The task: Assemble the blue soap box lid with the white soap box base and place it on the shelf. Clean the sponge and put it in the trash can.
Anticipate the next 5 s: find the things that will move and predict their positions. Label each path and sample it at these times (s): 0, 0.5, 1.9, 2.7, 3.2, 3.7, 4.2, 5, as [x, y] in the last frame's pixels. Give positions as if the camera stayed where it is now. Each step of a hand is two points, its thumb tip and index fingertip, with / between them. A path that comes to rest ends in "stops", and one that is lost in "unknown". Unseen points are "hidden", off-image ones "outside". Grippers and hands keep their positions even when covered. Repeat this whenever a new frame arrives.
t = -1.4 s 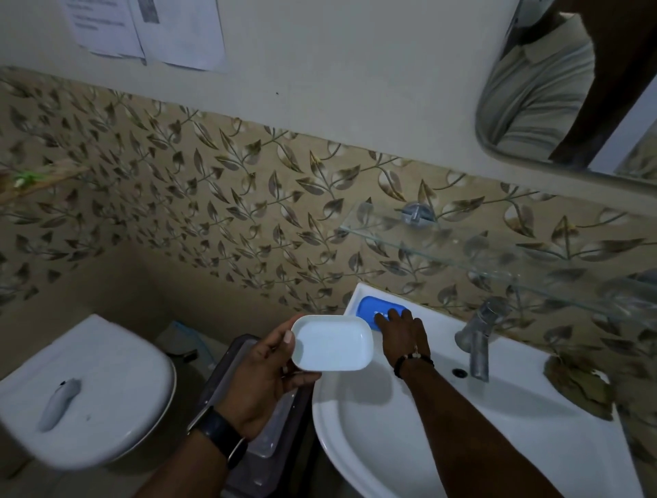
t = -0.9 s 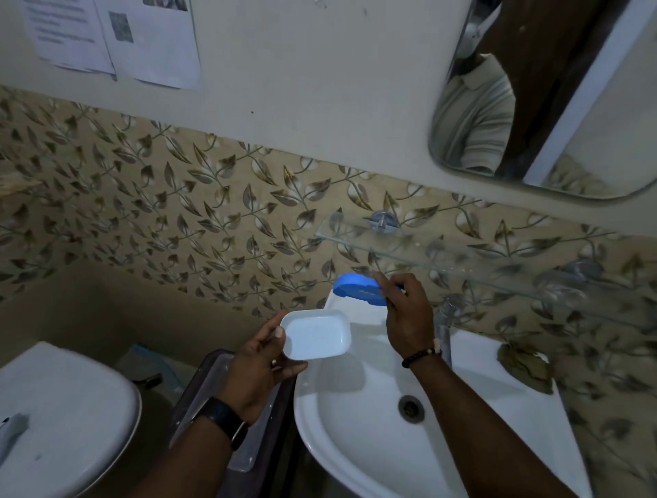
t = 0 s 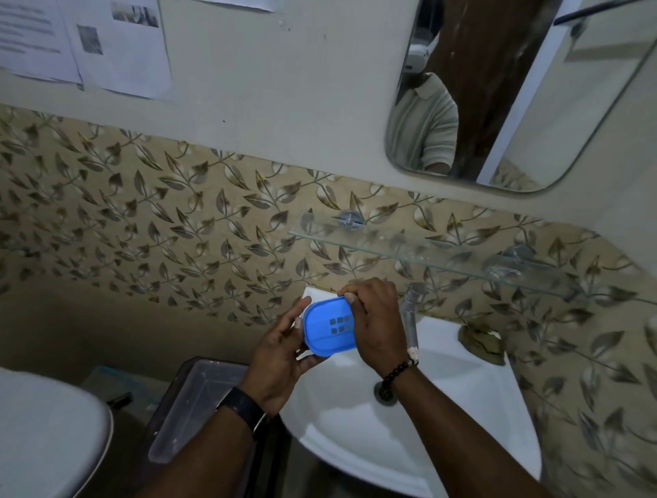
blue soap box lid: [331, 327] [360, 323] [446, 274] [430, 254] [429, 256] [423, 253] stops
white soap box base: [304, 324] [354, 298] [449, 255] [434, 237] stops
left hand: [307, 319]/[311, 301] [351, 328]/[338, 292] [411, 263]/[431, 234] [423, 253]/[426, 223] [424, 251]/[425, 222] [496, 271]/[501, 236] [521, 345]/[526, 314] [465, 352]/[481, 340]
right hand: [355, 294]/[343, 301] [386, 292]/[377, 287] [471, 269]/[476, 240] [443, 250]/[456, 229] [440, 254]/[454, 226] [503, 271]/[525, 234] [519, 348]/[560, 316] [487, 361]/[485, 341]

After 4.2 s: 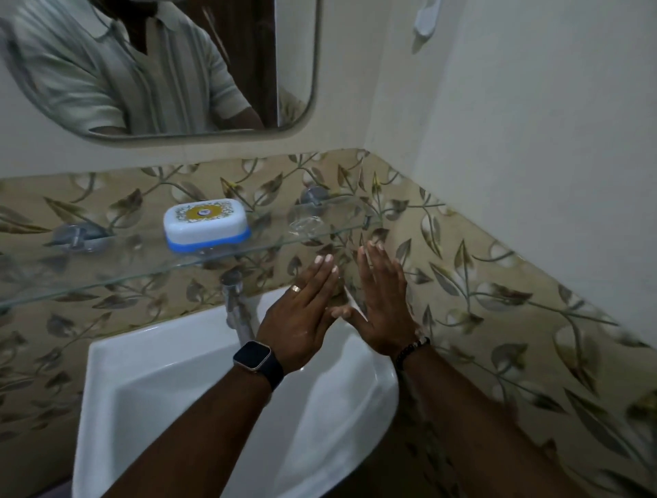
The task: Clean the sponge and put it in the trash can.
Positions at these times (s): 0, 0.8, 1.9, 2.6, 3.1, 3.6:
olive green sponge cloth: [317, 292] [323, 286] [177, 337] outside outside outside
left hand: [337, 304]/[333, 266] [312, 310]/[322, 290] [154, 368]/[154, 358] outside outside outside
right hand: [339, 303]/[362, 251] [333, 307]/[326, 288] [200, 326]/[196, 324] outside outside outside

